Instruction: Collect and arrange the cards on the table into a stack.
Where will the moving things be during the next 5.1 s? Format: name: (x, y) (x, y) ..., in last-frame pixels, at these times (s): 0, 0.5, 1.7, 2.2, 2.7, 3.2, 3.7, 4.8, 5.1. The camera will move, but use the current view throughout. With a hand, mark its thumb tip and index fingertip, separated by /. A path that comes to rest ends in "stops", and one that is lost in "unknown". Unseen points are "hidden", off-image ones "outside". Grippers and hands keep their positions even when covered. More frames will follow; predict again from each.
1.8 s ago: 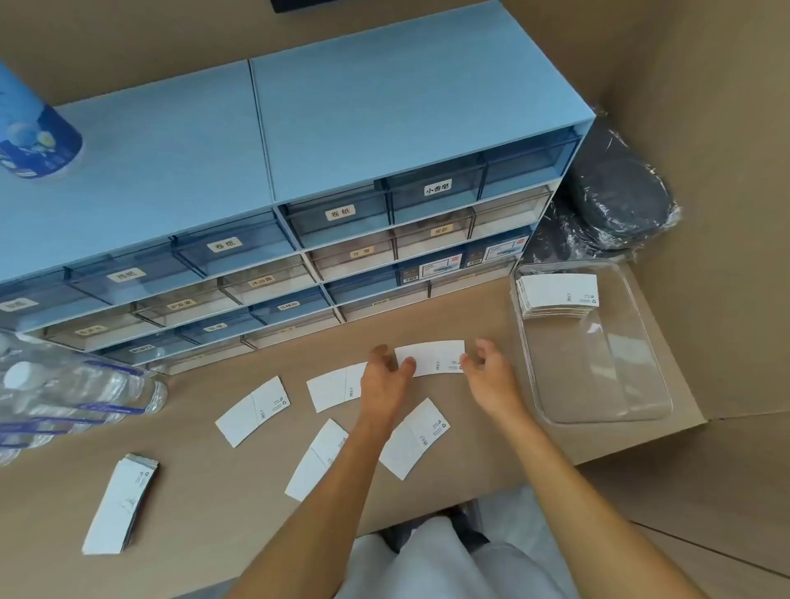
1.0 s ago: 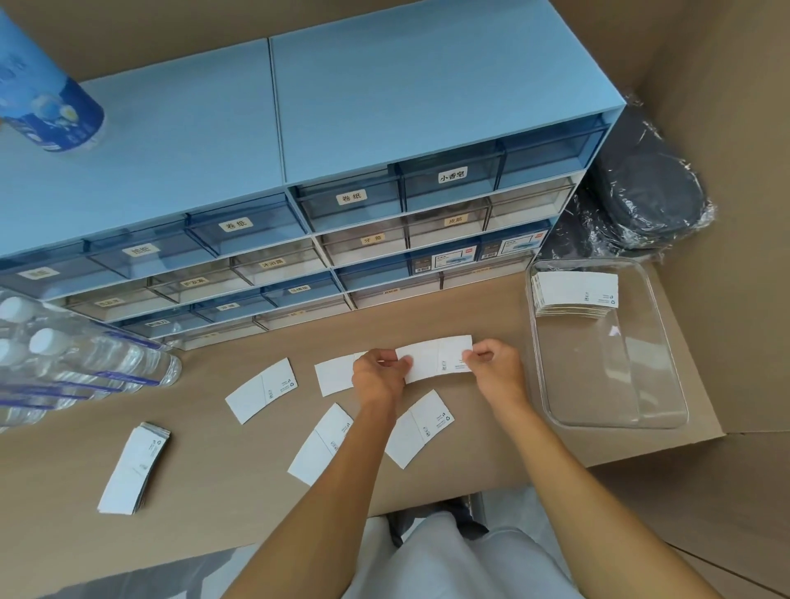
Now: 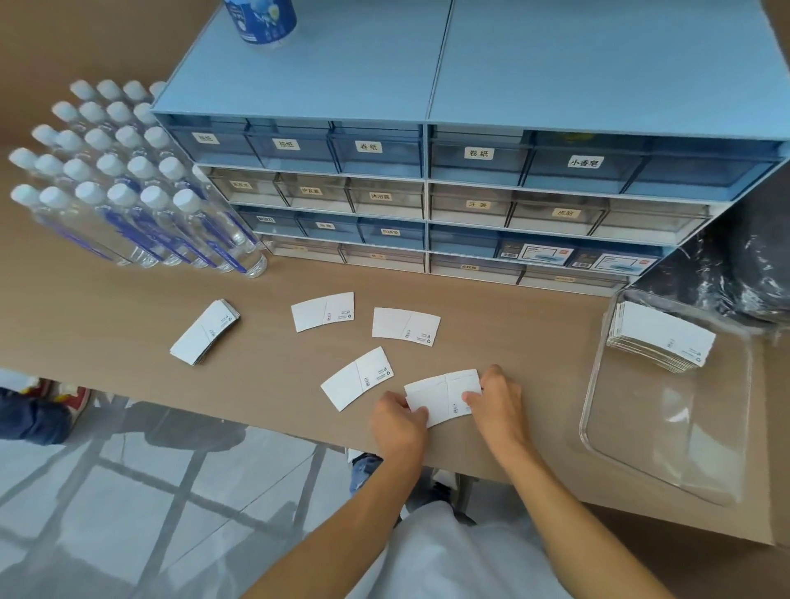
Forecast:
white curved cards: (443, 396) (395, 387) (386, 357) (403, 325) (391, 326) (324, 308) (323, 310) (194, 331) (197, 332)
left hand: (422, 408)/(412, 405) (369, 392)/(364, 401) (360, 355)/(350, 354) (385, 314)/(376, 319) (372, 319)/(359, 316) (307, 307)/(302, 322) (301, 305)/(292, 312) (175, 342)/(164, 353) (179, 342)/(170, 356)
right hand: (472, 395)/(485, 391) (419, 382)/(425, 391) (412, 358)/(414, 366) (426, 332)/(431, 340) (410, 332)/(419, 327) (339, 299)/(353, 302) (340, 304)/(355, 306) (212, 315)/(222, 321) (215, 315)/(227, 320)

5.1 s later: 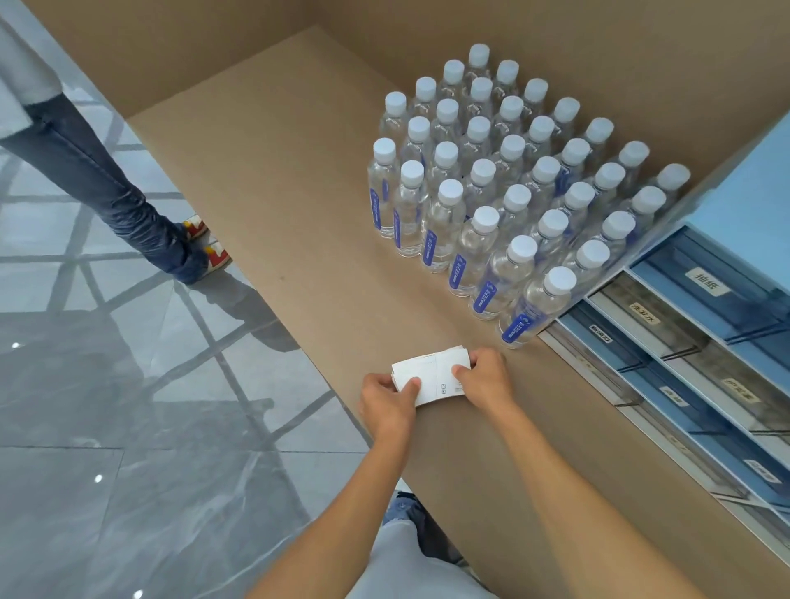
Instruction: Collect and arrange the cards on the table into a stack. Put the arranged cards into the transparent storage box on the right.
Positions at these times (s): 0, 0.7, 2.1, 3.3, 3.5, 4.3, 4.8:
white curved cards: (431, 375) (498, 420) outside outside outside outside outside
left hand: (414, 378)/(394, 382) (484, 414)/(471, 409) outside/(708, 585) (679, 565)/(691, 572) (677, 564)/(690, 575) (696, 564)/(703, 557) (692, 564)/(705, 576)
right hand: (456, 370)/(462, 380) (526, 429)/(522, 416) outside outside outside outside outside

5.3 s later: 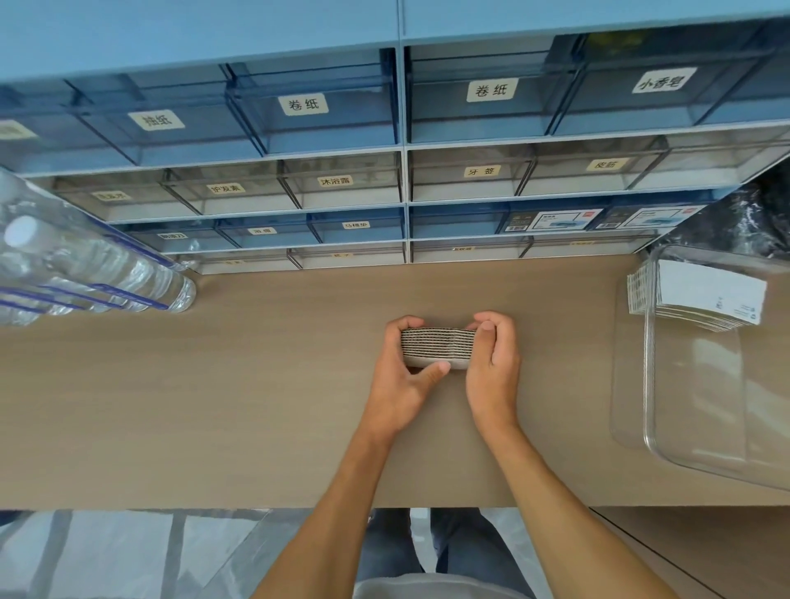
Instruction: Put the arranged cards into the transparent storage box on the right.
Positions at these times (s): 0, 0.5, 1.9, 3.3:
white curved cards: (438, 347) (479, 339) (735, 346) (722, 342)
left hand: (446, 367)/(421, 327) (490, 332)/(441, 301) (748, 357)/(740, 355) (735, 339)/(735, 368)
right hand: (486, 326)/(473, 318) (503, 341)/(501, 321) (777, 355)/(728, 347) (744, 350)/(730, 372)

